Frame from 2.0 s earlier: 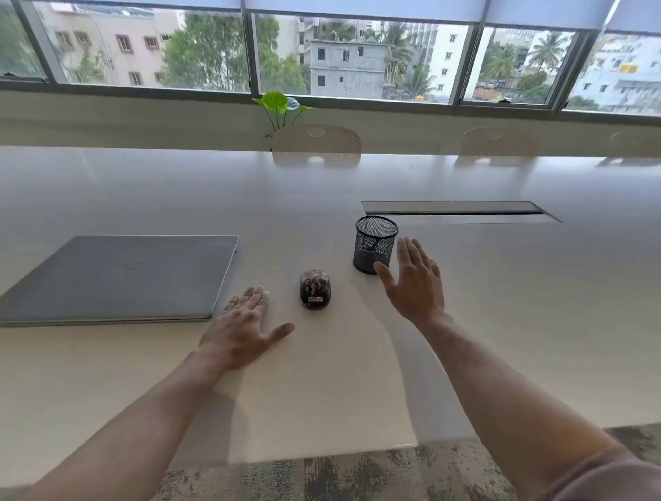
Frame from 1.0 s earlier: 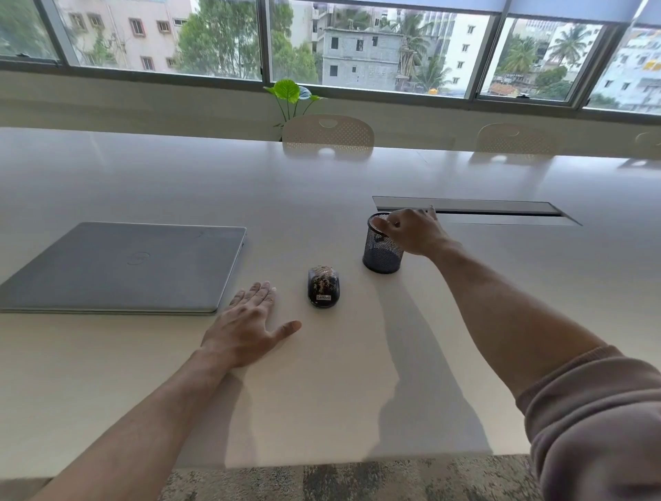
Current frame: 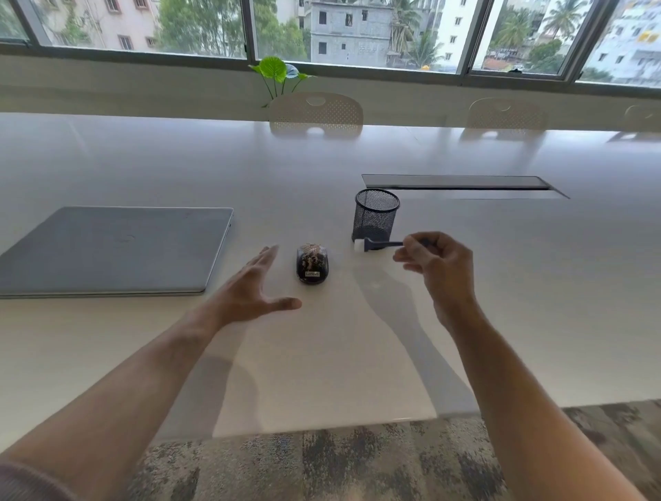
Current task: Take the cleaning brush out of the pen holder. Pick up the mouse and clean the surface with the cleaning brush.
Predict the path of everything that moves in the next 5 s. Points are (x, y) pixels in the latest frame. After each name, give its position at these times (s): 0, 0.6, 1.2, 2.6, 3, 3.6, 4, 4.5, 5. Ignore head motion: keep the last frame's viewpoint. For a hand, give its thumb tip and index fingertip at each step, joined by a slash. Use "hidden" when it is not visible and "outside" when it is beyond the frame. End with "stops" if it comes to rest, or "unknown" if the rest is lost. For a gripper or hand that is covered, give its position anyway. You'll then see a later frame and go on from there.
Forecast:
small blue cleaning brush: (390, 244) (399, 283) (405, 288) (405, 465) outside outside outside outside outside
black computer mouse: (312, 263) (312, 263) (314, 264) outside outside outside outside outside outside
left hand: (302, 305)/(276, 244) (318, 293)/(312, 226) (322, 294)/(317, 226) outside/(299, 454) outside outside outside outside outside
right hand: (407, 241)/(406, 242) (426, 281)/(421, 281) (431, 288)/(426, 286) (464, 466)/(446, 479) (435, 492)/outside outside outside outside outside

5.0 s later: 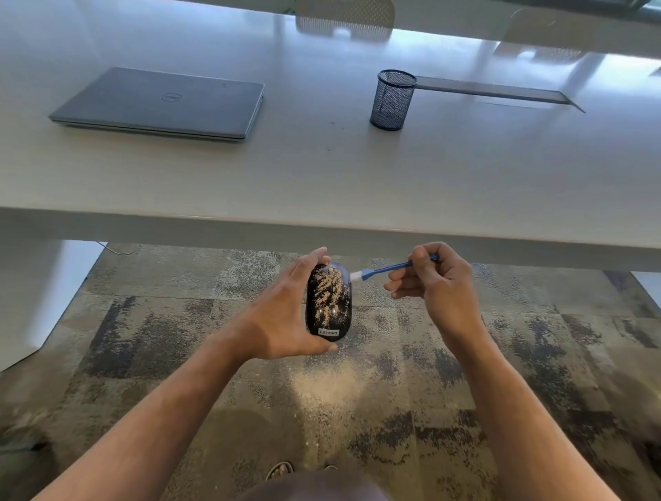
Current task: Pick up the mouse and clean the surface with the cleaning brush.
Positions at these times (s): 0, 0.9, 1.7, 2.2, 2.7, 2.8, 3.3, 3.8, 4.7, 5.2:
small blue cleaning brush: (393, 268) (375, 249) (383, 269) (392, 269) (392, 273) (392, 266) (387, 266) (387, 268) (379, 282) (382, 288)
black computer mouse: (328, 302) (330, 296) (324, 293) (324, 290) (322, 289) (323, 289) (323, 287) stops
left hand: (340, 350)/(327, 247) (340, 344)/(327, 243) (336, 341)/(320, 242) (336, 338)/(320, 239) (335, 336)/(318, 237) (336, 337)/(319, 237) (334, 334)/(319, 237) (335, 334)/(318, 238) (338, 331)/(321, 236) (339, 329)/(321, 235)
right hand: (419, 250)/(407, 260) (400, 234)/(389, 242) (411, 251)/(400, 262) (421, 254)/(409, 264) (422, 259)/(410, 267) (422, 253)/(409, 262) (417, 252)/(405, 261) (416, 253)/(405, 263) (397, 278)/(397, 278) (400, 283)/(398, 283)

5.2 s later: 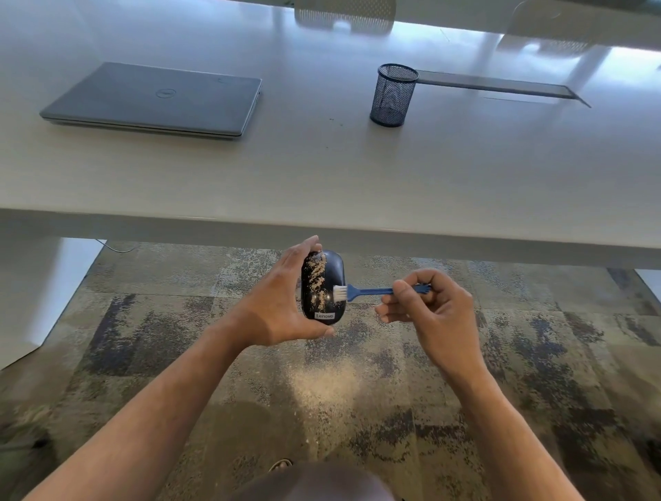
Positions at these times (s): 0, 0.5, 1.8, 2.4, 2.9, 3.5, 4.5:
small blue cleaning brush: (381, 291) (386, 293) (370, 317) (362, 310) (366, 312) (383, 266) (380, 254)
black computer mouse: (323, 287) (319, 287) (319, 291) (319, 292) (318, 289) (322, 297) (326, 308)
left hand: (336, 334)/(318, 236) (333, 334)/(314, 237) (332, 337)/(313, 240) (332, 337)/(313, 241) (334, 335)/(314, 239) (335, 343)/(316, 244) (338, 358)/(321, 254)
right hand: (399, 286)/(398, 286) (402, 289)/(401, 288) (379, 324)/(381, 312) (362, 309)/(357, 306) (367, 317)/(362, 307) (382, 267)/(380, 264) (379, 251)/(376, 249)

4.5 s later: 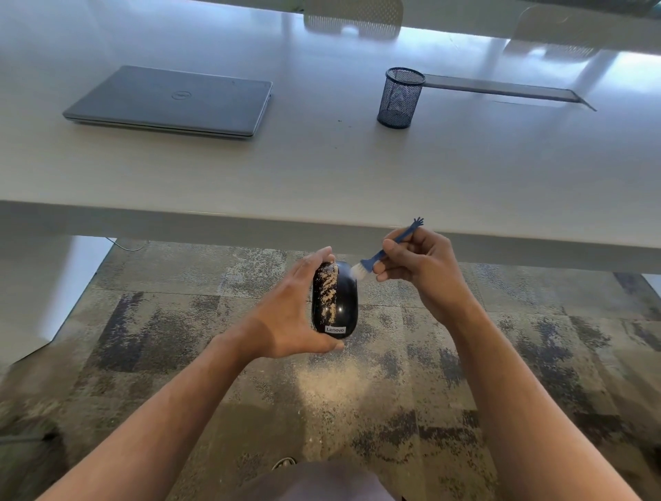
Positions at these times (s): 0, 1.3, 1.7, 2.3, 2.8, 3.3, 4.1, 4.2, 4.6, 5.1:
small blue cleaning brush: (387, 249) (376, 247) (377, 242) (383, 254) (398, 305) (409, 284) (404, 321) (404, 313) (399, 291) (386, 282)
black computer mouse: (335, 300) (342, 313) (338, 315) (337, 309) (332, 299) (335, 302) (334, 292) (337, 293) (338, 296) (334, 301)
left hand: (346, 347)/(330, 248) (353, 362)/(340, 258) (349, 365)/(336, 261) (348, 358)/(333, 255) (343, 346)/(326, 248) (347, 348)/(329, 250) (348, 337)/(327, 244) (350, 337)/(330, 243) (350, 342)/(334, 245) (347, 348)/(330, 249)
right hand: (386, 246)/(383, 244) (372, 245)/(371, 243) (377, 236)/(375, 235) (383, 254)/(380, 251) (391, 310)/(389, 299) (404, 289)/(403, 278) (402, 322)/(397, 309) (402, 312)/(397, 303) (399, 291)/(397, 285) (385, 278)/(380, 274)

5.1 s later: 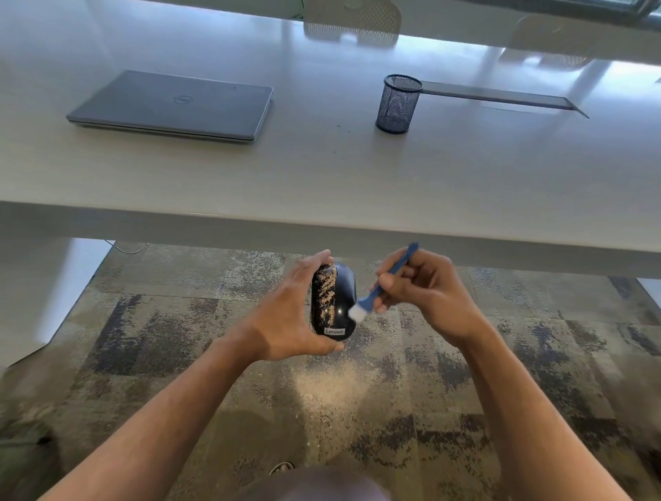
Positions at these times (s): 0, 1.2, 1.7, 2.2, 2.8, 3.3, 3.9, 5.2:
small blue cleaning brush: (384, 282) (377, 256) (383, 231) (379, 235) (387, 245) (367, 242) (340, 271) (342, 280)
black computer mouse: (334, 302) (340, 304) (342, 305) (341, 305) (341, 306) (341, 308) (342, 311) (345, 312)
left hand: (346, 347)/(329, 250) (349, 350)/(336, 254) (351, 351)/(341, 254) (350, 351)/(340, 254) (350, 352)/(340, 255) (348, 353)/(336, 250) (352, 357)/(335, 251) (355, 361)/(342, 259)
right hand: (384, 279)/(379, 275) (375, 251)/(367, 243) (385, 227)/(380, 221) (378, 230)/(376, 225) (387, 243)/(384, 236) (373, 242)/(366, 236) (344, 280)/(337, 261) (354, 339)/(354, 277)

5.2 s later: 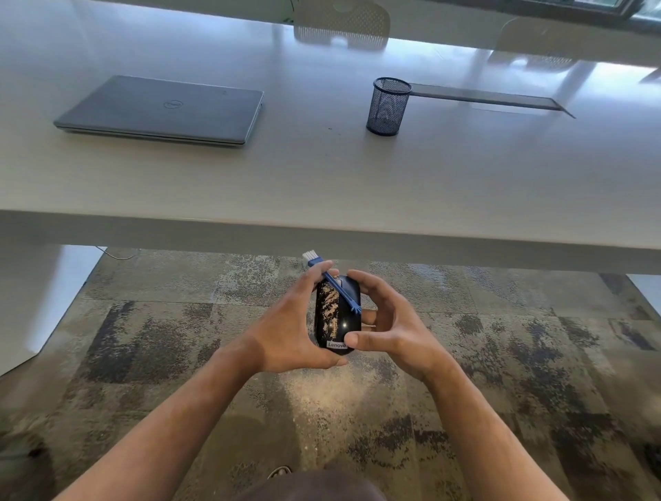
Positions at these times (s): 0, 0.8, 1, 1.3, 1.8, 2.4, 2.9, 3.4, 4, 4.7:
small blue cleaning brush: (334, 282) (321, 271) (309, 257) (296, 273) (288, 262) (305, 308) (285, 305) (309, 324) (305, 306) (301, 296)
black computer mouse: (338, 314) (339, 312) (339, 311) (338, 307) (334, 301) (334, 292) (337, 290) (335, 290) (338, 294) (337, 306)
left hand: (348, 362)/(333, 261) (338, 322)/(324, 253) (317, 288)/(311, 241) (304, 275)/(305, 257) (299, 271)/(302, 264) (325, 314)/(323, 300) (303, 308)/(299, 295) (327, 329)/(324, 316) (325, 311)/(321, 300) (317, 303)/(317, 298)
right hand: (347, 341)/(346, 278) (347, 338)/(347, 275) (347, 337)/(347, 275) (347, 334)/(347, 274) (341, 326)/(343, 269) (340, 315)/(343, 262) (344, 313)/(346, 262) (344, 312)/(344, 261) (347, 319)/(347, 266) (344, 331)/(345, 275)

